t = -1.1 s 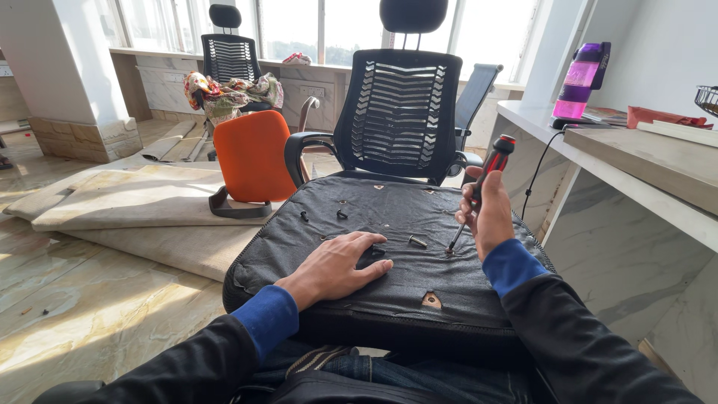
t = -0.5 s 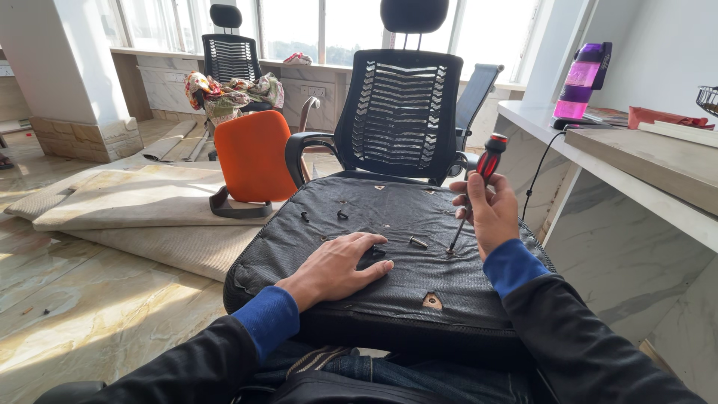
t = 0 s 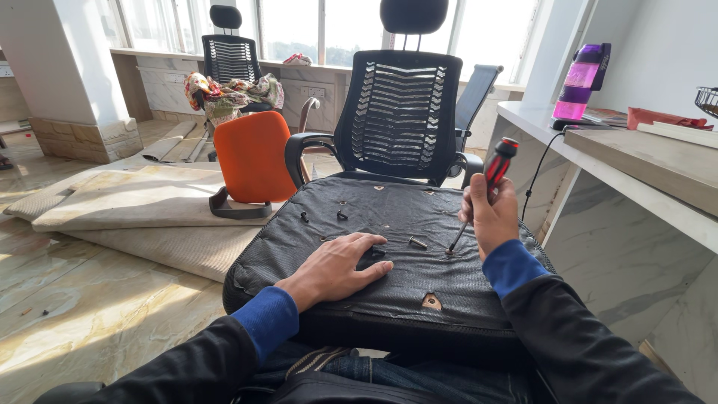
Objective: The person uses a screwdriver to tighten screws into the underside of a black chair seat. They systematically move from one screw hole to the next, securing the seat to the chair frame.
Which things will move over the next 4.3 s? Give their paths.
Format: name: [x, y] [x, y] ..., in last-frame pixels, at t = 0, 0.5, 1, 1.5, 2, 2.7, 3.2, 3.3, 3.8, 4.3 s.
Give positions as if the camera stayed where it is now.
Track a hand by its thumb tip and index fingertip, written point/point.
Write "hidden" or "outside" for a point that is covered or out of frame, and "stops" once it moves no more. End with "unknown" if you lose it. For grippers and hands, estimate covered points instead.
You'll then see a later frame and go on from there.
right hand: [481, 174]/[477, 179] [482, 173]/[479, 182] [494, 173]/[477, 175] [491, 175]/[474, 177] [489, 177]/[476, 177] [497, 176]/[483, 179] [495, 176]/[476, 179] [488, 178]/[475, 181] stops

